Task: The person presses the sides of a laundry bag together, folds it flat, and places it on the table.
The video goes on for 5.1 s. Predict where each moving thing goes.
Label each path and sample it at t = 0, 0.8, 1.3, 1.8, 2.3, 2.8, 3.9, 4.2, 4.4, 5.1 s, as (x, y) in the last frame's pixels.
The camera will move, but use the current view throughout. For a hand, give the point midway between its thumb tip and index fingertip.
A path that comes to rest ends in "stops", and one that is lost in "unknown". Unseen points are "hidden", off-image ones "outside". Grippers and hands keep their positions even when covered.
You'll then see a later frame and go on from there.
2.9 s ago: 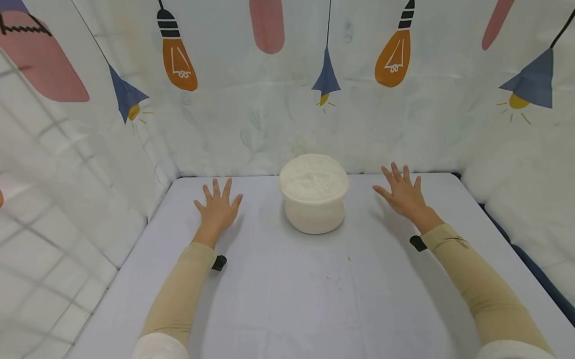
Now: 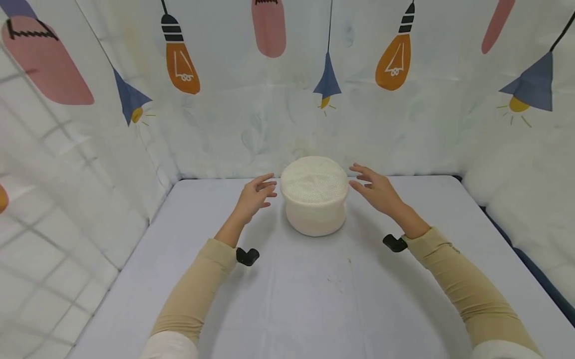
left hand: (264, 179) (268, 179) (274, 180) (276, 181) (276, 183) (277, 186) (279, 191) stops
right hand: (343, 175) (339, 173) (335, 173) (335, 176) (333, 179) (332, 184) (332, 190) (332, 192) stops

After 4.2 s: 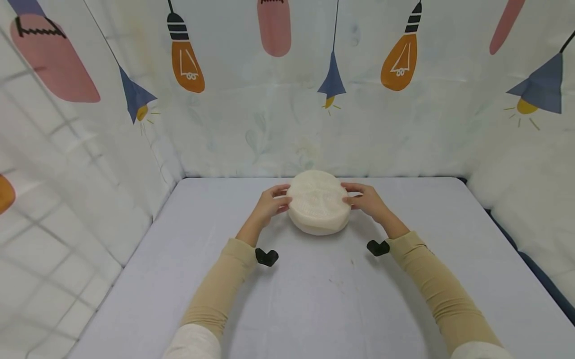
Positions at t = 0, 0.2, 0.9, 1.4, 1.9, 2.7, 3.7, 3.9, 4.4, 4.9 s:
left hand: (282, 193) (282, 194) (282, 196) (283, 198) (282, 200) (282, 203) (282, 205) stops
right hand: (335, 192) (335, 193) (333, 197) (333, 199) (333, 199) (332, 201) (331, 202) stops

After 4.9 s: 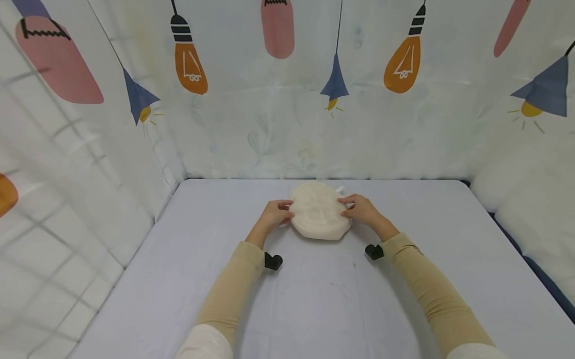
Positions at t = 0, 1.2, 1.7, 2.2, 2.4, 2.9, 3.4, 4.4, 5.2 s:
left hand: (284, 210) (285, 212) (284, 210) (285, 206) (288, 206) (292, 200) (299, 205) (302, 216) unknown
right hand: (332, 207) (332, 208) (333, 204) (329, 201) (326, 201) (321, 202) (316, 208) (317, 211) (316, 213)

